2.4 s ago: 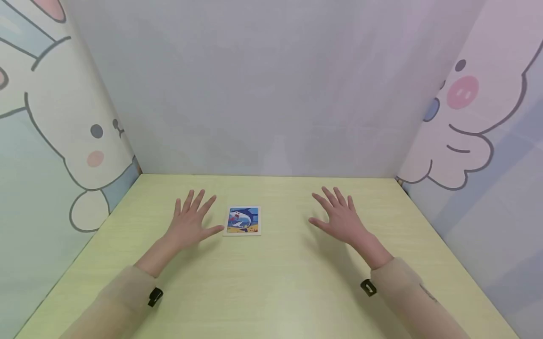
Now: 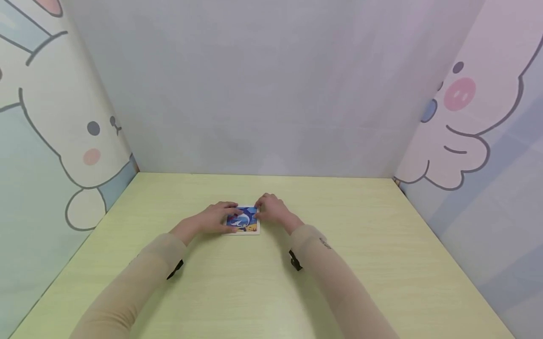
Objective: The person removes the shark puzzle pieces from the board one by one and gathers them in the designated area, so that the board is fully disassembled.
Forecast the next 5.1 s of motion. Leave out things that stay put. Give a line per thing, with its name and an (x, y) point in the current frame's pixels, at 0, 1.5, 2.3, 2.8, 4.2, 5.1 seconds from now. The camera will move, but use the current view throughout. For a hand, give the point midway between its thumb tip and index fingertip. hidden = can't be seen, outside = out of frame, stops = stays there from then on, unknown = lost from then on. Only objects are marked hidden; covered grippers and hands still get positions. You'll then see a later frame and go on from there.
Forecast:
light blue corner puzzle piece: (253, 211) (254, 212) (265, 206) (289, 201) (313, 206) (313, 207)
right hand: (254, 214) (253, 214) (268, 205) (291, 198) (315, 204) (296, 193)

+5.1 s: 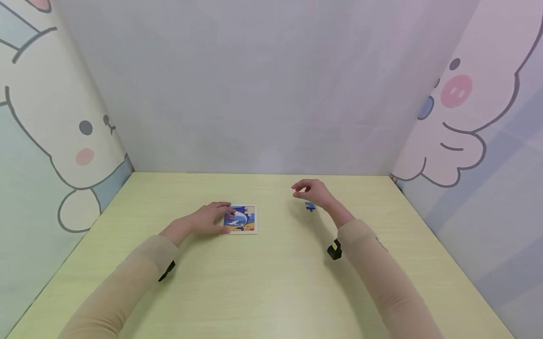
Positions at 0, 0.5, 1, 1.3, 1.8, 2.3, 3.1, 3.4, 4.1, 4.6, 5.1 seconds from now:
dark blue edge puzzle piece: (240, 210) (240, 210) (240, 210) (240, 210) (241, 211) (241, 210) (240, 209) (240, 206) (251, 202) (271, 197) (289, 200)
right hand: (294, 192) (270, 196) (251, 204) (246, 209) (243, 214) (243, 213) (244, 210) (243, 208) (255, 202) (276, 198) (294, 200)

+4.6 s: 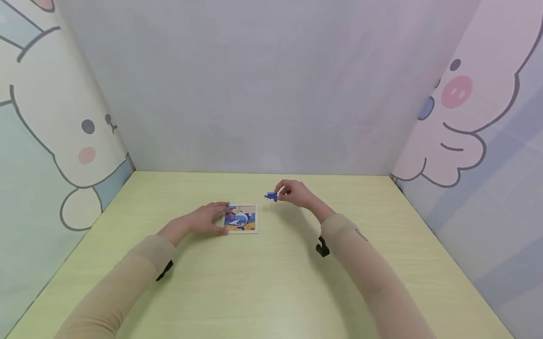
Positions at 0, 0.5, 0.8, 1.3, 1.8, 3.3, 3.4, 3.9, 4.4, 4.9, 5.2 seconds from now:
dark blue edge puzzle piece: (271, 196) (289, 200) (293, 203) stops
right hand: (276, 197) (294, 200) (300, 203) (300, 203) (291, 197) (238, 205) (236, 207) (234, 212) (232, 216) (233, 215) (232, 211)

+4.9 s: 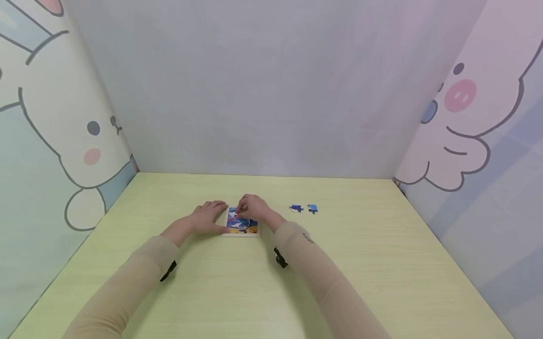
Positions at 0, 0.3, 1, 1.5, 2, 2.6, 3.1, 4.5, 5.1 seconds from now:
blue and white corner puzzle piece: (233, 212) (233, 211) (234, 209) (240, 206) (255, 204) (274, 204) (280, 206) stops
right hand: (235, 217) (234, 213) (233, 209) (239, 204) (254, 203) (275, 203) (280, 203) (265, 209) (254, 218)

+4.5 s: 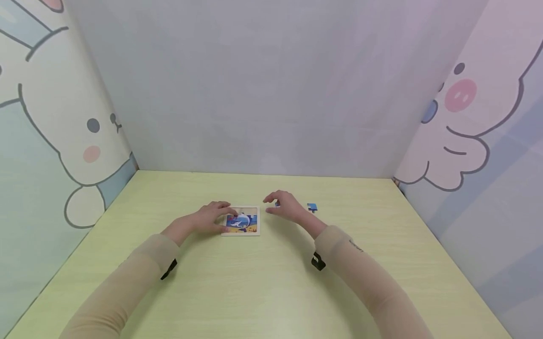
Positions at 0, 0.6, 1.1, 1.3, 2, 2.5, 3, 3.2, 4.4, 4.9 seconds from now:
blue patterned edge puzzle piece: (253, 219) (253, 219) (253, 219) (254, 219) (253, 217) (253, 216) (258, 213) (266, 211) (312, 216) (315, 219)
right hand: (265, 208) (254, 216) (250, 220) (250, 221) (251, 218) (251, 215) (258, 211) (266, 209) (314, 215) (317, 218)

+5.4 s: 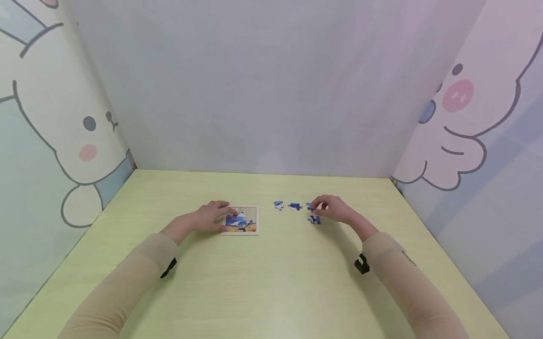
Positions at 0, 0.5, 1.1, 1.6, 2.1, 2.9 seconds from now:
right hand: (314, 212) (295, 204) (267, 202) (247, 210) (237, 218) (239, 219)

